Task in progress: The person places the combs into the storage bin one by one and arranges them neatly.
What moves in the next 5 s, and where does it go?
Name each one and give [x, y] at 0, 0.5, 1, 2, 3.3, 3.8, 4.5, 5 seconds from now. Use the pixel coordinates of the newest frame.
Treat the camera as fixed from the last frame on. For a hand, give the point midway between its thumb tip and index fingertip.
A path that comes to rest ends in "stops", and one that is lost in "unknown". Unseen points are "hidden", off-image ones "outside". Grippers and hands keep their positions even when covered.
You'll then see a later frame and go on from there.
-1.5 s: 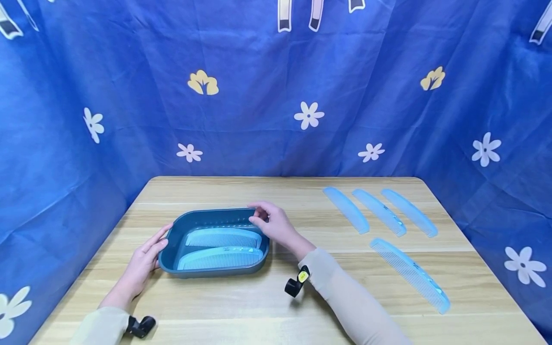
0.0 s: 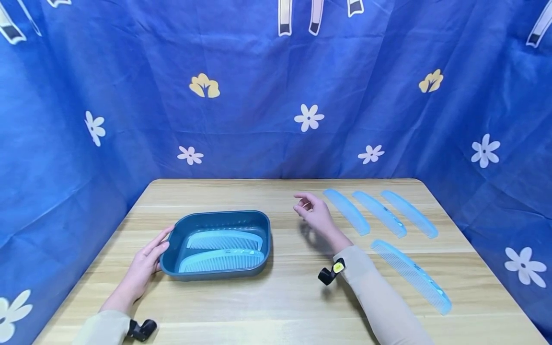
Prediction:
translucent blue comb: [348, 211] [348, 211] [348, 211] [348, 211] [346, 208] [344, 211] [335, 210] [329, 208]
right hand: [280, 202] [300, 203] [319, 201] [337, 200] [333, 202] [329, 201] [321, 201] [316, 199]

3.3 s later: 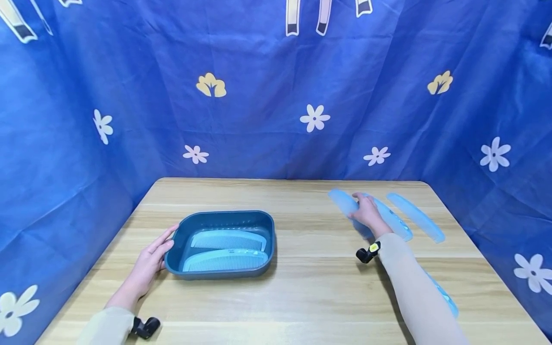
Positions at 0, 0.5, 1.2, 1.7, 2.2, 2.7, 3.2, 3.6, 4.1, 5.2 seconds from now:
translucent blue comb: [351, 210] [349, 213] [340, 212] [335, 210] [326, 209] [315, 207] [304, 206] [293, 208] [280, 210] [244, 211]
right hand: [337, 204] [334, 203] [326, 202] [321, 200] [312, 201] [301, 198] [291, 199] [280, 200] [267, 203] [234, 205]

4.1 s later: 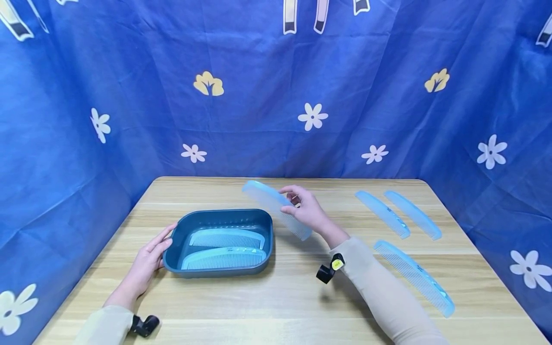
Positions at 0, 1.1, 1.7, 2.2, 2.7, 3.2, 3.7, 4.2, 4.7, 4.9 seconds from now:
translucent blue comb: [278, 208] [242, 210] [231, 214] [229, 230] [228, 236] stops
right hand: [265, 201] [232, 204] [218, 209] [214, 223] [214, 227] [218, 216] [226, 208] [235, 207] [245, 210] [249, 211]

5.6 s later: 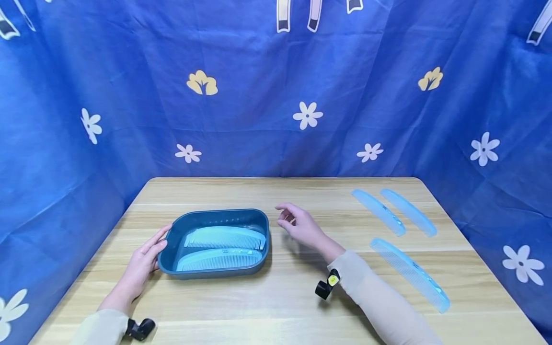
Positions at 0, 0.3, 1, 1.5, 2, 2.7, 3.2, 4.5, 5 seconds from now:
right hand: [262, 216] [270, 216] [286, 220] [299, 225] [314, 231] [339, 237] [364, 240] [387, 263] [387, 262]

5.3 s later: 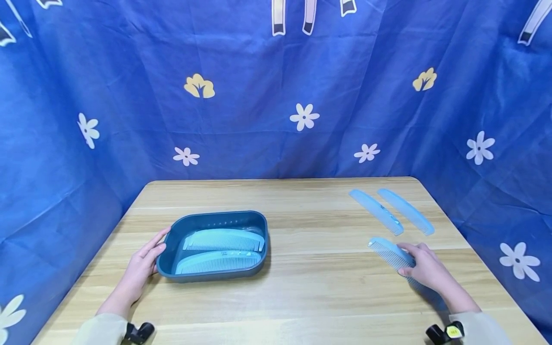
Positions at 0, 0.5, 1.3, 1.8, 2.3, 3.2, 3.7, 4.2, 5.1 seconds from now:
translucent blue comb: [409, 271] [409, 272] [403, 268] [392, 256] [382, 249] [353, 254] [333, 257] [312, 253] [272, 241]
right hand: [385, 260] [383, 257] [379, 248] [372, 239] [364, 232] [338, 238] [318, 240] [295, 237] [256, 226]

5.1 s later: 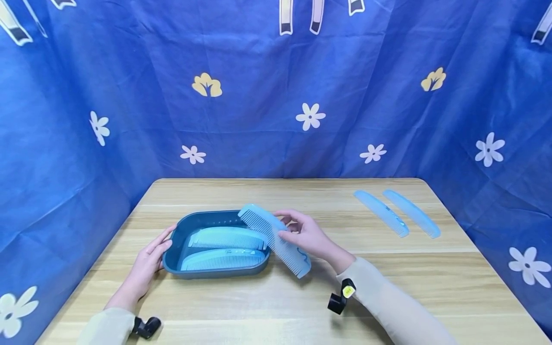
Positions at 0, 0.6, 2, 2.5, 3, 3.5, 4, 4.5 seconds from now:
translucent blue comb: [276, 240] [254, 225] [225, 246] [220, 257] stops
right hand: [261, 224] [241, 210] [208, 240] [209, 243] [218, 232] [232, 223] [245, 216] [259, 214]

